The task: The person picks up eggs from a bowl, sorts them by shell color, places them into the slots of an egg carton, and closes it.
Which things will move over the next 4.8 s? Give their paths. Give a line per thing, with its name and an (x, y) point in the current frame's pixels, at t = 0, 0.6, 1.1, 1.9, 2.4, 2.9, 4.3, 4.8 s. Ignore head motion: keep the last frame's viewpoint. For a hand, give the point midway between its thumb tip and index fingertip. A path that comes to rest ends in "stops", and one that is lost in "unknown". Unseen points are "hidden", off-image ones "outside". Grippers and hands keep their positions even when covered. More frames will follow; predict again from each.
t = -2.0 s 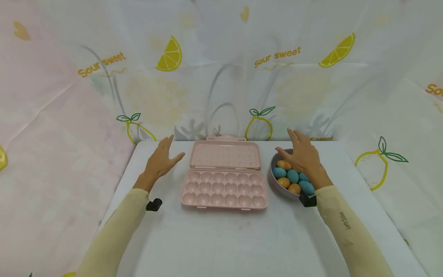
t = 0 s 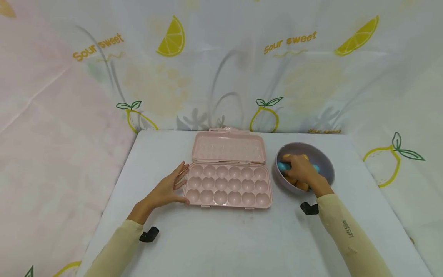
blue egg: (284, 166) (284, 167) (287, 152) (208, 152) (201, 164) (198, 169) (195, 171) (195, 172)
right hand: (279, 168) (279, 169) (282, 151) (203, 154) (196, 165) (193, 170) (193, 168) (260, 140)

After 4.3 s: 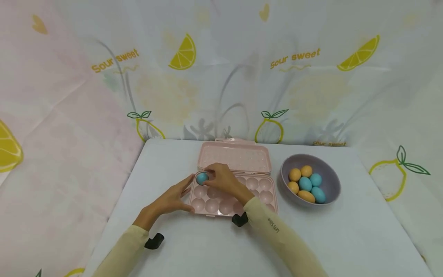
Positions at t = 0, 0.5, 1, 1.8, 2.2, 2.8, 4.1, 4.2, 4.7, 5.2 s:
blue egg: (305, 184) (305, 184) (305, 184) (304, 182) (305, 182) (296, 163) (242, 156) (238, 156) (226, 163) (218, 175)
right hand: (200, 175) (265, 149) (299, 175) (304, 185) (302, 184) (293, 164) (237, 157) (234, 157) (221, 165) (213, 176)

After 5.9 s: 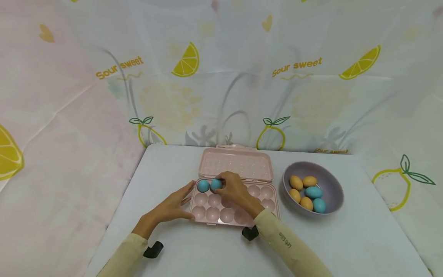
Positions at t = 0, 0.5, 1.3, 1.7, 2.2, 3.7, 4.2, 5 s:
right hand: (211, 186) (211, 187) (213, 183) (229, 174) (267, 166) (307, 190) stops

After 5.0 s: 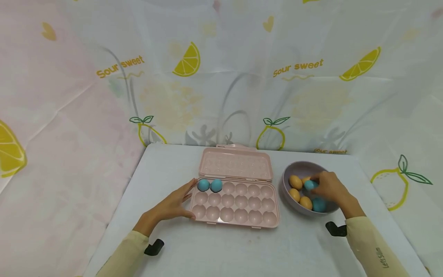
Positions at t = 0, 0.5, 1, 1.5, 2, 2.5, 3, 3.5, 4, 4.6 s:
blue egg: (310, 185) (302, 176) (288, 167) (265, 168) (248, 174) (235, 180) (231, 184) (230, 186) stops
right hand: (307, 187) (296, 177) (282, 167) (260, 169) (243, 175) (231, 182) (226, 185) (225, 188) (225, 187) (229, 181)

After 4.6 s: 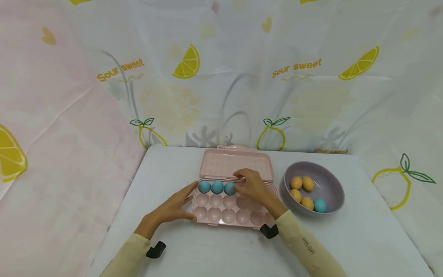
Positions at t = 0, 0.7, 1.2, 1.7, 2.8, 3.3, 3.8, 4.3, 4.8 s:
blue egg: (320, 205) (320, 205) (320, 205) (320, 205) (317, 205) (315, 202) (316, 191) (305, 174) (291, 167)
right hand: (230, 182) (272, 172) (295, 178) (310, 191) (314, 203) (314, 204) (314, 197) (301, 176) (288, 168)

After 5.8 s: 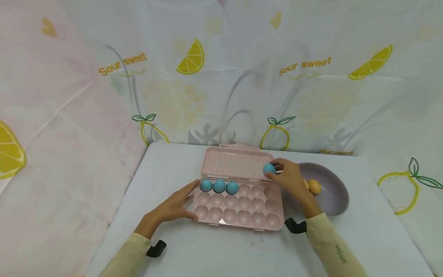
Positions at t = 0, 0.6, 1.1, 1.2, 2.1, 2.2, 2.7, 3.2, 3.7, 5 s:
blue egg: (269, 170) (254, 178) (250, 182) (249, 182) (246, 188) stops
right hand: (264, 169) (249, 177) (245, 182) (244, 182) (241, 188) (241, 189) (241, 190) (242, 188) (252, 185) (296, 192)

